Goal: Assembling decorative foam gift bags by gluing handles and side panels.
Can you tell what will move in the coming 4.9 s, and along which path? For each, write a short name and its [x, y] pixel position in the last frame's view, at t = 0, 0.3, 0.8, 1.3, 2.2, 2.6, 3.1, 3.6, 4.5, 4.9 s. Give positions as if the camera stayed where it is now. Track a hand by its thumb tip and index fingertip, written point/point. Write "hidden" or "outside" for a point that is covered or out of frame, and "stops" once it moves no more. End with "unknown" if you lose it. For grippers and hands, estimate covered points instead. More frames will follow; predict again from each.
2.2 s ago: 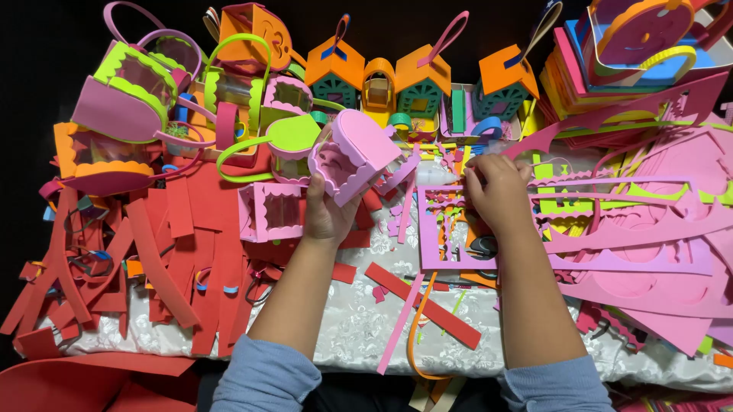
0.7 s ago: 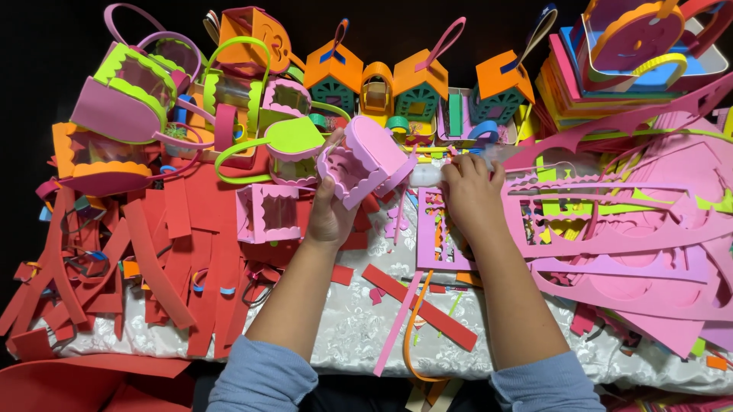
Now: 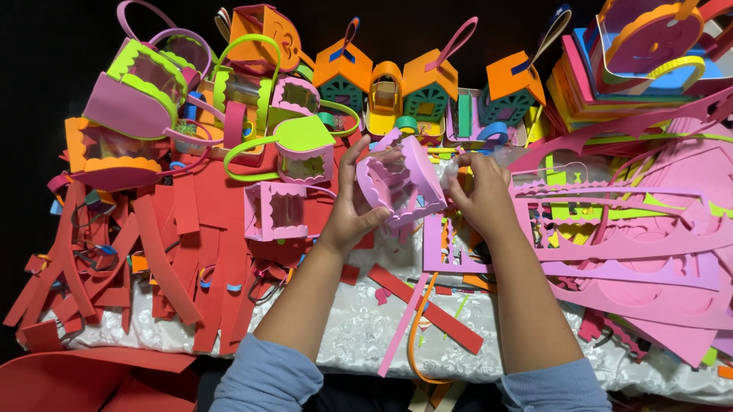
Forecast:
pink foam gift bag with flower panel: [401, 182] [423, 197] [397, 171] [429, 186] [425, 211] [398, 179] [425, 222] [402, 197] [424, 225] [425, 224]
small white glue bottle: [440, 184] [442, 187] [445, 193] [475, 181] [464, 189] [492, 159] [496, 167] [475, 163] [497, 181] [494, 180]
left hand: [391, 214]/[366, 139] [417, 235]/[398, 157] [409, 217]/[363, 146] [420, 225]/[415, 167] [417, 202]/[413, 160] [355, 178]/[384, 145] [406, 203]/[408, 178] [373, 182]/[384, 158] [410, 207]/[409, 174] [408, 206]/[409, 176]
right hand: [451, 182]/[458, 165] [442, 189]/[450, 160] [421, 210]/[434, 169] [465, 184]/[456, 172] [471, 195]/[442, 162] [501, 160]/[499, 155] [504, 167]/[500, 157] [479, 159]/[479, 142] [499, 184]/[481, 179] [493, 183]/[480, 178]

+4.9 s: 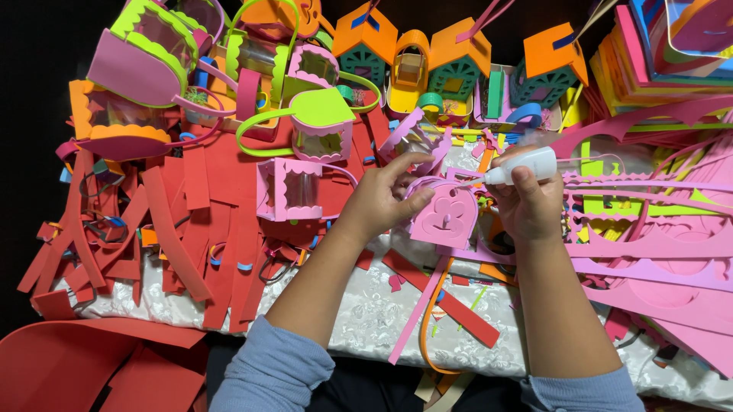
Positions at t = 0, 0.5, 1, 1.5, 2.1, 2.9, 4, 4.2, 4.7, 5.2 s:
pink foam gift bag with flower panel: [443, 212] [443, 212] [440, 211] [427, 193] [402, 175] [396, 168] [430, 197] [436, 205] stops
small white glue bottle: [522, 167] [523, 167] [536, 157] [476, 154] [472, 157] [472, 157] hidden hidden hidden hidden
pink foam handle strip: [418, 310] [418, 310] [418, 310] [418, 310] [415, 317] [422, 321] [585, 124] [555, 97] [556, 122] [521, 89]
left hand: [426, 191]/[428, 159] [429, 189]/[430, 158] [425, 190]/[427, 159] [404, 163]/[421, 143] [365, 150]/[401, 135] [355, 149]/[393, 133] [409, 186]/[411, 150] [419, 198]/[420, 158] stops
right hand: [520, 170]/[506, 164] [521, 168]/[507, 165] [536, 153]/[532, 141] [472, 160]/[480, 143] [438, 274]/[428, 275] [439, 264]/[436, 267] [500, 149]/[501, 141] [494, 157]/[491, 149] [462, 178]/[466, 162] [462, 168]/[457, 133]

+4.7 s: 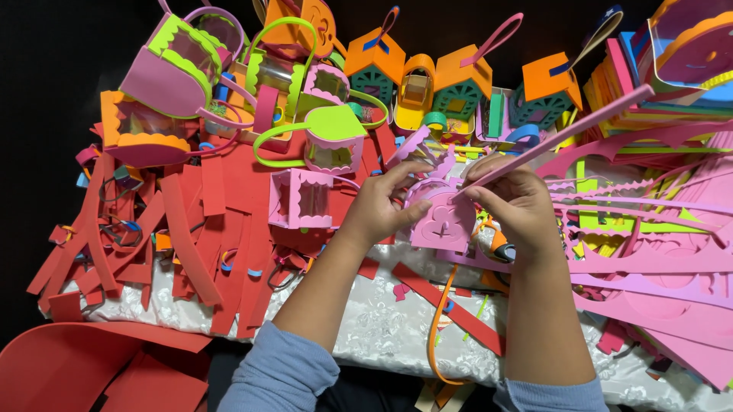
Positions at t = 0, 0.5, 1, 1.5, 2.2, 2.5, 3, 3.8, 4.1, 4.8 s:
pink foam handle strip: [558, 140] [527, 109] [515, 111] [497, 109] [497, 105] [492, 104] [488, 107] [502, 109] [490, 113] [480, 106]
right hand: [468, 190]/[472, 175] [468, 181]/[464, 148] [462, 186]/[463, 142] [461, 182]/[504, 116] [457, 183]/[455, 177] [458, 184]/[456, 180] [458, 190]/[457, 175] [455, 196]/[488, 139] [452, 195]/[463, 191] [448, 197]/[454, 184]

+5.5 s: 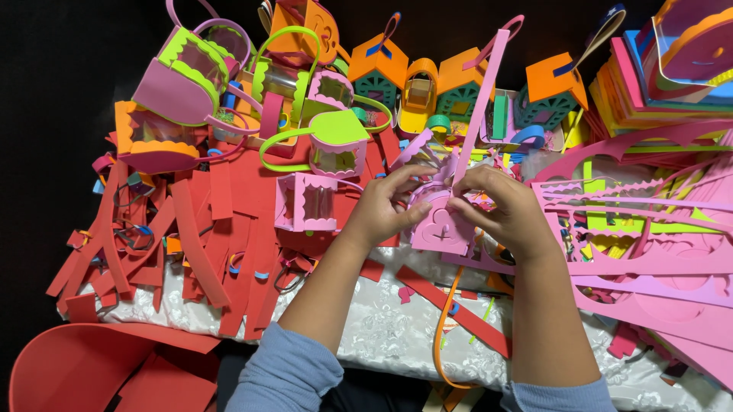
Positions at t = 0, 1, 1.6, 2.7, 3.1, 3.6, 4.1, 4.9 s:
pink foam gift bag with flower panel: [442, 221] [447, 219] [449, 218] [460, 216] [465, 204] [462, 200] [461, 201] [453, 196]
small white glue bottle: hidden hidden hidden [523, 153] [550, 154] [532, 173] [524, 174] [553, 154]
pink foam handle strip: [480, 108] [473, 119] [470, 130] [512, 326] [452, 318] [434, 303] stops
left hand: [430, 204]/[433, 170] [437, 207]/[438, 164] [436, 215]/[438, 161] [448, 258]/[461, 190] [440, 234]/[465, 201] [422, 228]/[456, 207] [424, 230]/[458, 205] [424, 230]/[448, 190]
right hand: [450, 200]/[455, 190] [454, 192]/[457, 183] [470, 197]/[464, 184] [536, 145]/[537, 120] [570, 154]/[561, 143] [539, 178]/[516, 170] [527, 178]/[508, 172] [563, 154]/[551, 142]

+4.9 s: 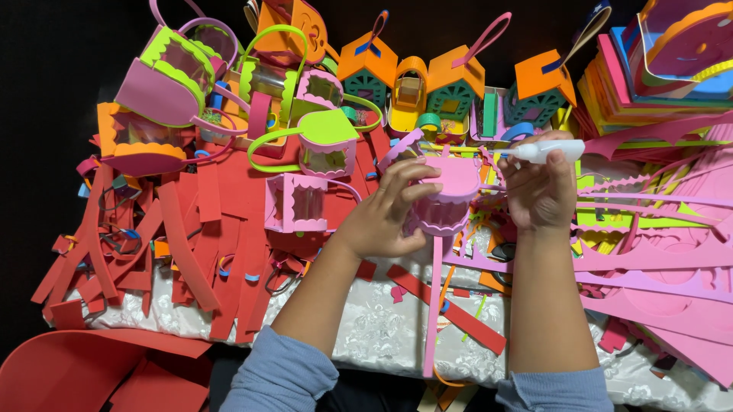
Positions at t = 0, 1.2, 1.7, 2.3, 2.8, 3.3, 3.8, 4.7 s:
pink foam gift bag with flower panel: [447, 195] [439, 240] [444, 234] [437, 178] [432, 179] [434, 178] [434, 179] [435, 194]
small white glue bottle: [546, 151] [468, 166] [468, 166] hidden hidden hidden hidden hidden
pink foam handle strip: [433, 304] [488, 167] [492, 186] [480, 238] [484, 240] [484, 240] [482, 240] [492, 219]
left hand: [418, 229]/[442, 189] [434, 229]/[443, 185] [432, 250]/[445, 180] [427, 220]/[435, 180] [421, 217]/[434, 178] [422, 219]/[435, 178] [422, 219]/[435, 178] [427, 227]/[434, 171]
right hand: [556, 151]/[543, 140] [506, 156]/[539, 139] [506, 149]/[503, 141] [476, 190]/[489, 182] [464, 194]/[469, 187] [453, 204]/[458, 193] [452, 209]/[455, 192] [475, 199]/[471, 158]

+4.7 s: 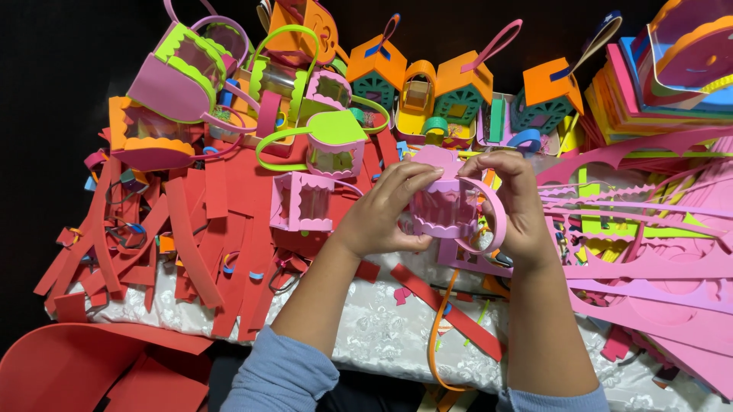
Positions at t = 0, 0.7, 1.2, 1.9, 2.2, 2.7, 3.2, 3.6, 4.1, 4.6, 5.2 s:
pink foam gift bag with flower panel: [442, 197] [447, 197] [447, 199] [445, 195] [447, 198] [431, 180] [447, 225] [446, 226] [448, 226] [480, 147] [447, 160]
pink foam handle strip: [498, 223] [475, 166] [478, 173] [452, 154] [467, 165] [401, 102] [393, 162] [379, 182] [379, 180] [524, 43] [515, 65]
left hand: [432, 230]/[441, 174] [433, 236]/[426, 159] [436, 242]/[430, 161] [426, 229]/[421, 152] [431, 235]/[426, 159] [392, 192]/[389, 134] [358, 185]/[382, 141] [380, 196]/[388, 151] [380, 189]/[377, 141] [456, 234]/[445, 177] [421, 210]/[404, 156]
right hand: [482, 203]/[479, 162] [462, 238]/[505, 134] [453, 236]/[511, 138] [460, 246]/[508, 130] [446, 227]/[502, 131] [455, 229]/[494, 130] [483, 234]/[468, 153] [483, 238]/[472, 157] [482, 231]/[467, 158] [504, 188]/[511, 140] [458, 211]/[475, 166]

